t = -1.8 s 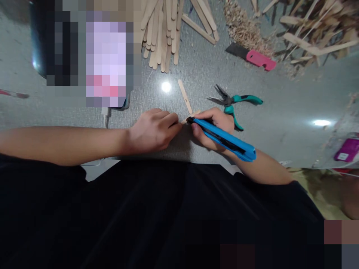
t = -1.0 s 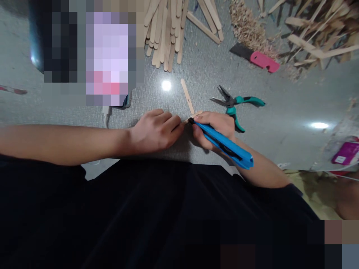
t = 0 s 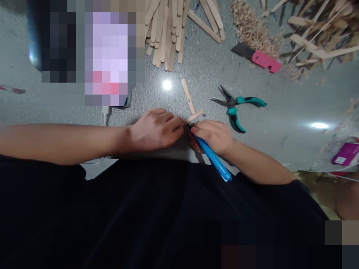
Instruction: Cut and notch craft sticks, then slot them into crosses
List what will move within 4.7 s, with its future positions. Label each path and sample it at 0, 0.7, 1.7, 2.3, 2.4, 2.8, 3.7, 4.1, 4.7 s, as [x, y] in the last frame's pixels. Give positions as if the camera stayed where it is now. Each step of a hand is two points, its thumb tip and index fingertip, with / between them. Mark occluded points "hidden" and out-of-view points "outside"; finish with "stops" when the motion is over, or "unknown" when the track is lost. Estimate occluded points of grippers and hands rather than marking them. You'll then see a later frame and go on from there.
blue utility knife: [210, 153] [212, 152] [216, 157] [219, 158] [220, 157] [220, 161] [220, 172] [254, 132] [232, 119]
wooden craft stick: [188, 120] [188, 121] [190, 127] [189, 126] [190, 126] [189, 126] [187, 126] [184, 131] [187, 129]
left hand: [180, 124]/[173, 131] [178, 127]/[171, 134] [185, 136]/[189, 116] [184, 138]/[197, 114] [184, 138]/[197, 113] [184, 140]/[197, 114] [176, 139]/[195, 111] [188, 134]/[179, 116] [181, 123]/[180, 121]
right hand: [192, 135]/[188, 134] [187, 133]/[187, 133] [190, 141]/[190, 143] [186, 139]/[192, 145] [185, 139]/[192, 145] unknown

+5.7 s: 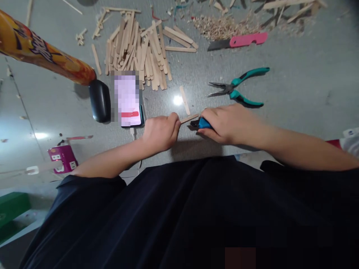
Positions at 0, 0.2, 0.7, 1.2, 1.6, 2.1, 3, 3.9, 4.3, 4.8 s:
blue utility knife: [206, 123] [205, 122] [210, 114] [201, 128] [212, 123] [212, 123] [213, 124] [213, 123] [214, 122] [215, 119]
left hand: [178, 122]/[173, 123] [178, 122]/[173, 125] [177, 124]/[172, 125] [177, 124]/[173, 127] [179, 125]/[173, 129] [180, 125]/[173, 131] [180, 125]/[171, 133] stops
right hand: [197, 129]/[202, 120] [196, 125]/[196, 116] [197, 121]/[205, 116] [193, 131]/[199, 131] [191, 127]/[197, 122] [189, 128]/[197, 122] [186, 129]/[195, 123] [186, 127]/[194, 123] [187, 127]/[196, 122] [189, 129]/[195, 121]

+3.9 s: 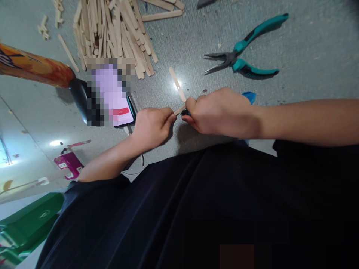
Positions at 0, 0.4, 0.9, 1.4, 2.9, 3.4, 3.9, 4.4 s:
blue utility knife: [214, 107] [215, 106] [217, 102] [214, 106] [217, 105] [218, 100] [211, 96] [223, 90]
wooden craft stick: [179, 111] [179, 111] [179, 112] [179, 112] [179, 112] [179, 112] [183, 112] [171, 81]
left hand: [173, 117]/[166, 128] [172, 117]/[168, 127] [172, 117]/[167, 127] [173, 117]/[169, 125] [174, 118]/[169, 128] [174, 116]/[170, 126] [179, 109]/[171, 121] [200, 91]/[195, 88]
right hand: [183, 117]/[193, 109] [184, 117]/[194, 109] [186, 118]/[193, 108] [182, 119]/[193, 109] [186, 118]/[192, 109] [186, 114]/[193, 106] [190, 112]/[208, 109] [184, 103]/[202, 98]

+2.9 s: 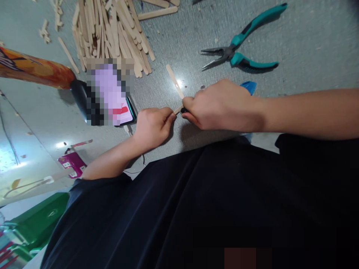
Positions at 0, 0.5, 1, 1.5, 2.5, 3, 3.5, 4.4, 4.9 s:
blue utility knife: [215, 101] [216, 96] [208, 92] [219, 84] [196, 81] [203, 103] [207, 103] [207, 112] [209, 118]
wooden craft stick: [178, 110] [177, 110] [181, 109] [165, 77] [165, 76] [177, 86] [178, 79] [178, 86] [178, 91]
left hand: [173, 116]/[168, 125] [173, 114]/[169, 124] [176, 106]/[169, 118] [195, 86]/[191, 83] [173, 82]/[171, 88] [179, 82]/[173, 90] [183, 84]/[183, 105] [180, 90]/[181, 108] [181, 94]/[178, 112]
right hand: [184, 115]/[191, 107] [184, 111]/[192, 103] [188, 108]/[205, 105] [179, 99]/[198, 93] [163, 101]/[184, 98] [172, 78]/[185, 94] [176, 89]/[187, 98] [177, 97]/[189, 102] [178, 97]/[190, 107]

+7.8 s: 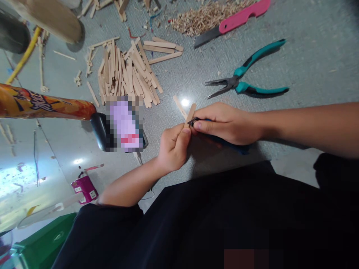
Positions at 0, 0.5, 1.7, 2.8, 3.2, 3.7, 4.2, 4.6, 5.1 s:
blue utility knife: [219, 139] [221, 141] [219, 139] [219, 136] [218, 140] [222, 147] [230, 155] [230, 150] [224, 139]
left hand: [188, 128]/[193, 141] [191, 128]/[191, 143] [197, 129]/[190, 142] [194, 124]/[191, 140] [191, 126]/[192, 139] [195, 129]/[192, 142] [197, 131]/[188, 146] [195, 127]/[188, 145] [194, 123]/[190, 142]
right hand: [189, 129]/[208, 139] [186, 130]/[202, 137] [189, 128]/[205, 137] [189, 127]/[206, 136] [189, 125]/[200, 135] [191, 128]/[205, 138] [192, 130]/[207, 145] [187, 129]/[209, 142] [187, 129]/[207, 137]

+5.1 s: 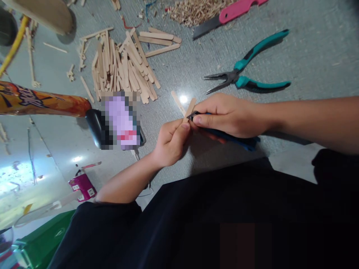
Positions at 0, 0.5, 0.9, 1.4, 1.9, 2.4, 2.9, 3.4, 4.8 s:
blue utility knife: [223, 135] [222, 137] [226, 144] [232, 151] [228, 142] [225, 141] [222, 138] [220, 136] [220, 127]
left hand: [192, 120]/[188, 139] [189, 120]/[188, 137] [193, 123]/[190, 140] [194, 128]/[186, 143] [194, 124]/[187, 143] [193, 125]/[187, 143] [198, 124]/[184, 141] [202, 127]/[186, 138] [189, 121]/[184, 140]
right hand: [185, 125]/[205, 133] [186, 126]/[199, 131] [190, 125]/[207, 138] [192, 127]/[209, 141] [185, 128]/[210, 138] [183, 132]/[210, 140] [187, 128]/[209, 137] [188, 124]/[204, 132] [186, 115]/[195, 124]

